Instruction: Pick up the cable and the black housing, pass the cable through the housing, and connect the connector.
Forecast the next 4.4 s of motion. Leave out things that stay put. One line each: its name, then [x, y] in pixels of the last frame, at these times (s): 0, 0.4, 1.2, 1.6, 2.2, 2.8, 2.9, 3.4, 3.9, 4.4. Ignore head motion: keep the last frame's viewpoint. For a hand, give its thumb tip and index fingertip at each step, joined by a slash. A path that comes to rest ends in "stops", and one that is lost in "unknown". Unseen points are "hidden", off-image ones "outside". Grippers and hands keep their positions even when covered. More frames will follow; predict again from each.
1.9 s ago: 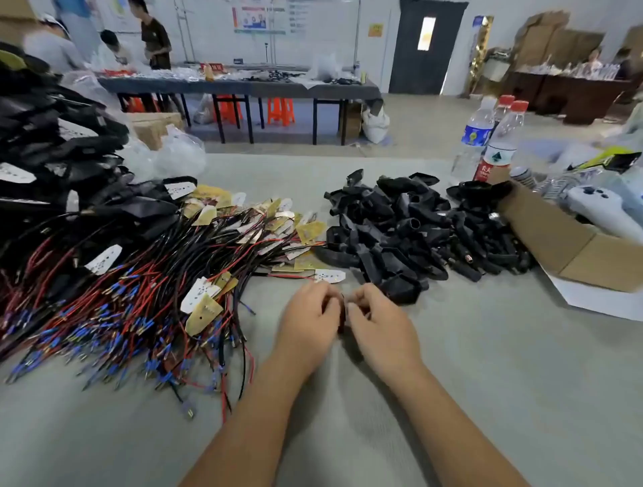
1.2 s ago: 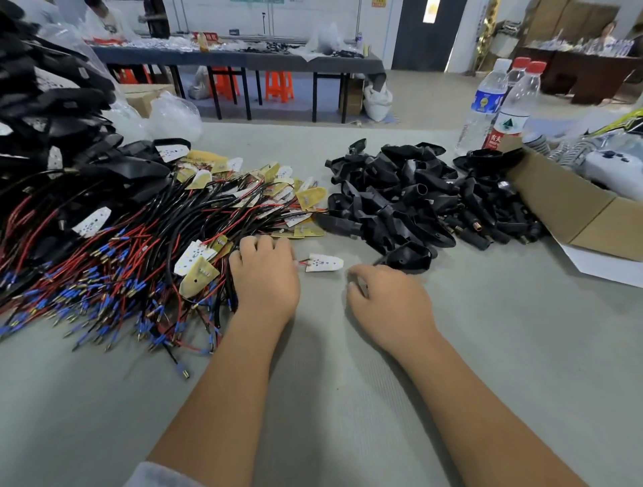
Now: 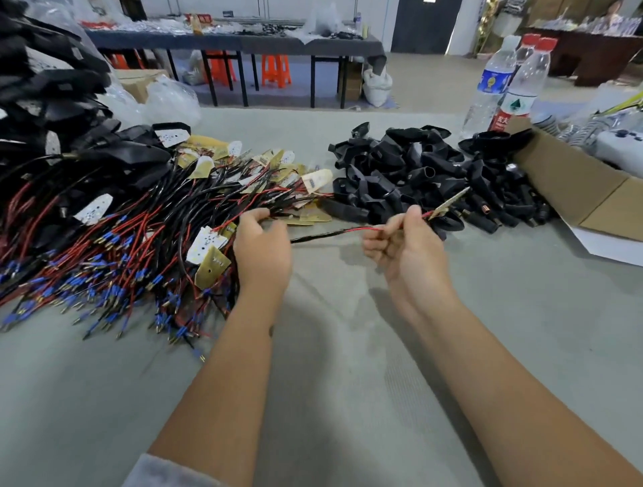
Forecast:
black and red cable with LED board: [293, 241] [370, 254] [416, 241] [442, 236] [482, 233] [415, 232] [432, 229] [449, 231] [446, 230] [468, 238]
black pointed lamp housing: [440, 227] [440, 227] [440, 227] [440, 227] [440, 227] [374, 289] [368, 278] [369, 251] [366, 232] [375, 253]
left hand: [276, 220]/[272, 206] [348, 236]/[341, 255] [349, 237]/[326, 266] [383, 256]/[374, 274] [363, 244]/[355, 280] [344, 247]/[358, 246] [332, 240]/[346, 245] [339, 235]/[345, 232] [335, 229]/[332, 225] [358, 241]/[355, 233]
right hand: [413, 208]/[388, 230] [504, 218]/[481, 228] [454, 214]/[439, 226] [383, 246]/[384, 259] [416, 229]/[409, 251] [372, 248]/[374, 266] [389, 231]/[384, 248] [419, 217]/[401, 230] [383, 241]/[388, 238] [396, 225]/[390, 224]

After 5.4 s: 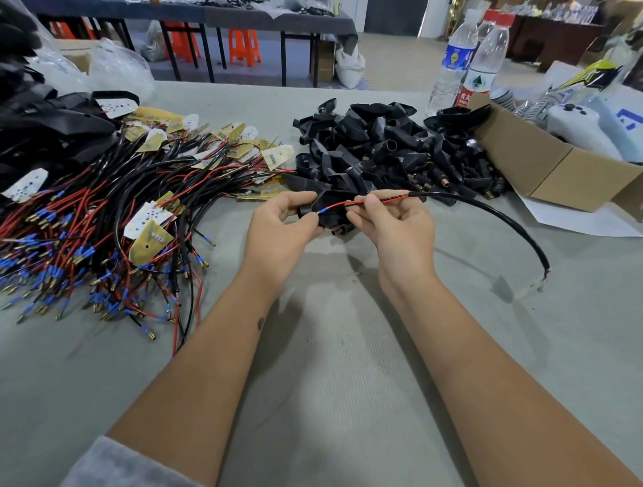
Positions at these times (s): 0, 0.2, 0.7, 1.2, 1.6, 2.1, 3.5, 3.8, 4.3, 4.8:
black and red cable with LED board: [447, 197] [447, 203] [452, 200] [427, 202] [418, 199] [367, 201] [245, 189] [242, 181] [226, 194] [221, 199]
black pointed lamp housing: [332, 206] [332, 204] [337, 210] [342, 202] [341, 203] [328, 204] [301, 190] [320, 195] [336, 208] [333, 211]
left hand: [314, 217]/[316, 193] [312, 215]/[313, 193] [325, 217]/[308, 182] [323, 203]/[302, 181] [319, 193]/[336, 181] [278, 180]/[295, 167] [241, 180]/[250, 178] [265, 182]/[280, 176] [310, 195]/[318, 187] [297, 193]/[314, 192]
right hand: [369, 198]/[370, 195] [350, 207]/[348, 202] [353, 206]/[356, 202] [356, 199]/[339, 204] [358, 189]/[341, 194] [373, 189]/[353, 195] [370, 201]/[369, 193] [355, 214]/[358, 191] [348, 209]/[345, 210] [349, 204]/[351, 216]

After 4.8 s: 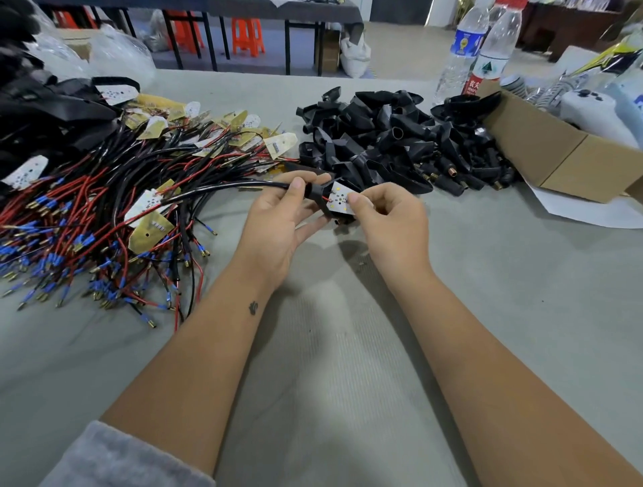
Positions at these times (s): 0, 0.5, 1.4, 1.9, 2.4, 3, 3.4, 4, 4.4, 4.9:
black and red cable with LED board: [221, 186] [203, 179] [214, 177] [210, 180] [253, 189] [328, 257] [339, 248] [292, 242] [292, 252] [284, 272]
black pointed lamp housing: [337, 200] [330, 208] [338, 209] [332, 222] [324, 290] [277, 359] [276, 357] [287, 361] [282, 378] [279, 400]
black connector with brass threaded tip: [344, 220] [344, 220] [344, 220] [344, 220] [344, 220] [344, 220] [344, 220] [351, 219] [359, 196] [349, 191]
left hand: [300, 181]/[317, 179] [317, 205]/[312, 183] [317, 200]/[319, 182] [204, 170]/[229, 158] [252, 180]/[262, 163] [355, 223]/[362, 246] [355, 235]/[370, 238] [298, 192]/[313, 185] [303, 192]/[320, 191] [336, 200]/[337, 212]
right hand: [353, 192]/[355, 205] [335, 204]/[347, 218] [339, 205]/[361, 194] [336, 207]/[341, 227] [317, 234]/[334, 261] [370, 186]/[359, 200] [368, 188]/[359, 201] [364, 224]/[342, 201] [353, 206]/[360, 186] [343, 205]/[341, 182]

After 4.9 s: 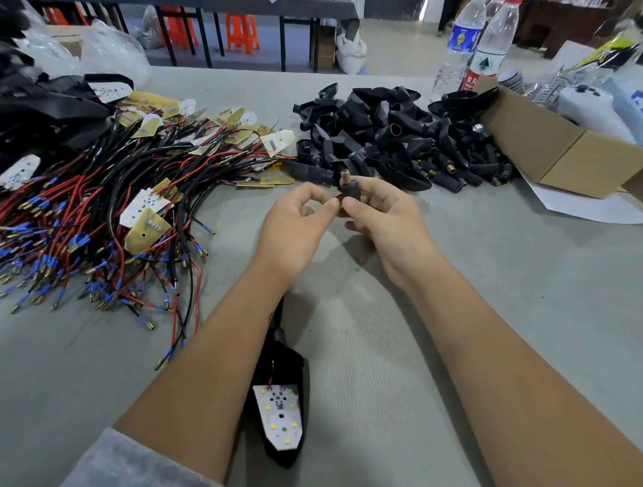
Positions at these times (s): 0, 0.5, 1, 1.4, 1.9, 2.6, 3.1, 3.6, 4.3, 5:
black and red cable with LED board: [283, 271] [288, 266] [305, 293] [294, 285] [287, 249] [287, 264] [286, 265] [283, 265] [287, 269] [286, 271]
black pointed lamp housing: [280, 400] [280, 409] [271, 443] [270, 441] [298, 380] [304, 391] [303, 394] [306, 396] stops
black connector with brass threaded tip: [350, 189] [353, 193] [355, 189] [363, 181] [367, 177] [365, 173] [382, 175] [381, 180] [383, 177] [355, 181]
left hand: [335, 198]/[336, 210] [296, 192]/[290, 188] [335, 195]/[328, 187] [326, 195]/[333, 202] [266, 169]/[270, 163] [324, 186]/[333, 188] [331, 190]/[341, 189] [335, 194]/[343, 194] [333, 189]/[336, 199] [321, 187]/[329, 194]
right hand: [342, 203]/[340, 180] [345, 196]/[343, 187] [346, 194]/[348, 182] [352, 189]/[355, 176] [359, 180]/[362, 177] [365, 167]/[364, 174] [383, 166]/[381, 174] [381, 168]/[375, 178] [386, 168]/[385, 178] [343, 183]/[346, 180]

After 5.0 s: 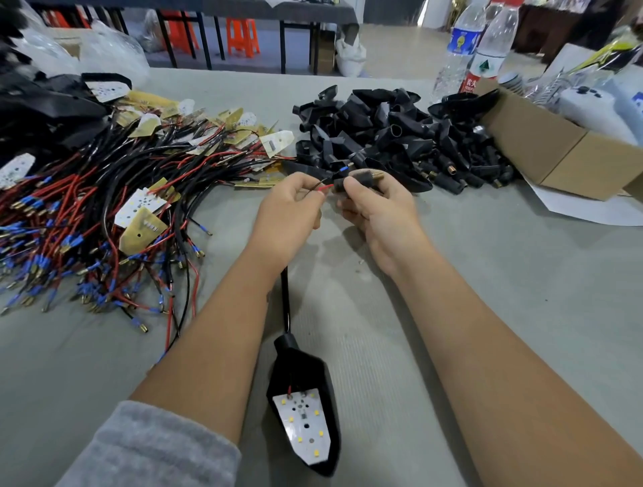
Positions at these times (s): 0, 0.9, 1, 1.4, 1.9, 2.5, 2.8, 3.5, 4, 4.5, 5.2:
black and red cable with LED board: [284, 273] [299, 279] [301, 279] [322, 252] [353, 264] [343, 260] [340, 268] [345, 265] [341, 267] [331, 271] [334, 269]
black pointed lamp housing: [304, 407] [304, 413] [303, 415] [303, 400] [306, 395] [311, 391] [311, 398] [310, 394] [311, 399] stops
black connector with brass threaded tip: [356, 182] [337, 192] [340, 194] [359, 187] [364, 185] [367, 184] [358, 187] [363, 185] [358, 185] [346, 189] [350, 186]
left hand: [321, 188]/[328, 194] [314, 184]/[328, 186] [317, 183]/[331, 184] [264, 163]/[281, 149] [305, 185]/[312, 177] [317, 199]/[325, 200] [320, 197]/[328, 197] [315, 201]/[326, 200] [328, 192]/[330, 195] [321, 194]/[326, 194] [325, 183]/[328, 184]
right hand: [344, 184]/[346, 180] [344, 176]/[332, 178] [354, 172]/[339, 178] [382, 173]/[364, 173] [388, 173]/[369, 173] [393, 172]/[374, 169] [382, 170]/[362, 170] [390, 171]/[371, 170] [382, 171]/[365, 170] [367, 174]/[349, 172] [372, 172]/[354, 168]

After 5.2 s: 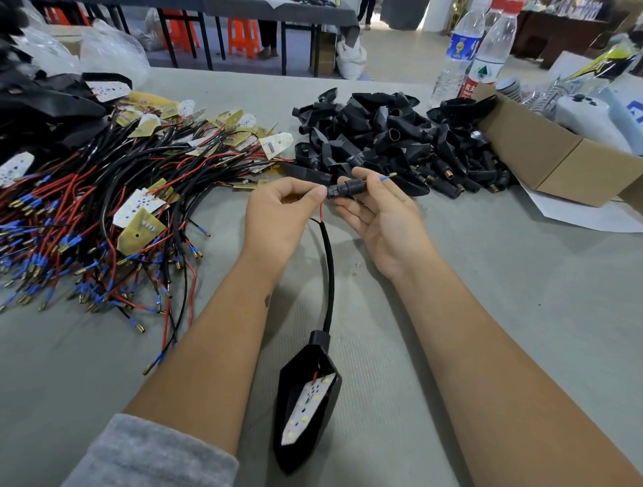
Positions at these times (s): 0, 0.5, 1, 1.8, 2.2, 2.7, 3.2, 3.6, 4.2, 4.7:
black and red cable with LED board: [331, 271] [328, 270] [337, 269] [330, 272] [326, 274] [313, 272] [308, 269] [323, 263] [297, 248] [298, 254]
black pointed lamp housing: [306, 405] [309, 404] [304, 406] [311, 405] [310, 408] [308, 410] [307, 399] [306, 382] [299, 352] [287, 351]
black connector with brass threaded tip: [348, 189] [339, 187] [344, 187] [343, 192] [343, 188] [345, 184] [347, 188] [367, 185] [349, 190] [366, 186]
left hand: [323, 185]/[326, 186] [313, 182]/[314, 185] [319, 188]/[318, 192] [319, 190]/[322, 193] [318, 191]/[322, 196] [323, 192]/[327, 199] [331, 203]/[333, 199] [341, 215]/[347, 212] [326, 196]/[329, 197] [329, 206]/[333, 205]
right hand: [369, 176]/[351, 172] [348, 188]/[348, 177] [351, 183]/[352, 182] [346, 202]/[348, 178] [345, 196]/[349, 177] [347, 190]/[350, 176] [349, 183]/[350, 180] [372, 173]/[370, 182] [367, 174]/[351, 176] [397, 169]/[378, 171]

